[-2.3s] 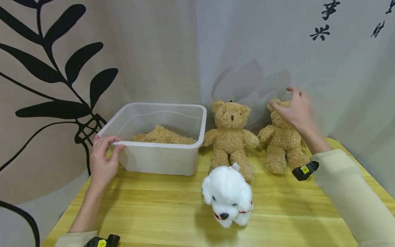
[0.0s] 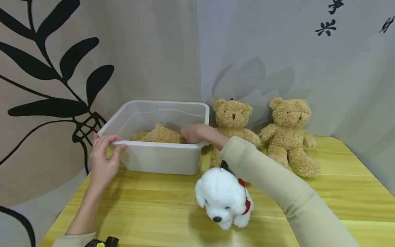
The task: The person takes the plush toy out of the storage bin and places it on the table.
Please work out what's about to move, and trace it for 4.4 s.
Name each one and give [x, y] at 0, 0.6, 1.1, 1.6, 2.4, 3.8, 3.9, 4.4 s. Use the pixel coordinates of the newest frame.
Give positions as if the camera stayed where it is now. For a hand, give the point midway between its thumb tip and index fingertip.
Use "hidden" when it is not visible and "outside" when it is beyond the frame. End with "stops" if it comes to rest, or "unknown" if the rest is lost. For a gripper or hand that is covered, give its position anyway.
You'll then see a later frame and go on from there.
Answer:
tan teddy bear: [162, 135] [165, 132] [172, 134] [171, 135] [176, 132] [219, 80] [224, 74] [276, 80]
right hand: [185, 140] [179, 137] [181, 128] [180, 134] [177, 123] [240, 63] [249, 58] [309, 56]

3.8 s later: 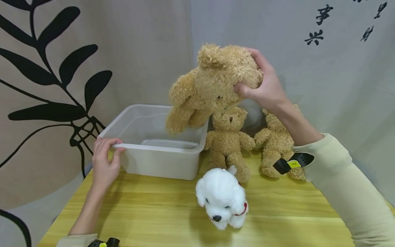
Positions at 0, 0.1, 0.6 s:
tan teddy bear: [213, 86] [217, 81] [266, 86]
right hand: [232, 70] [241, 65] [295, 65]

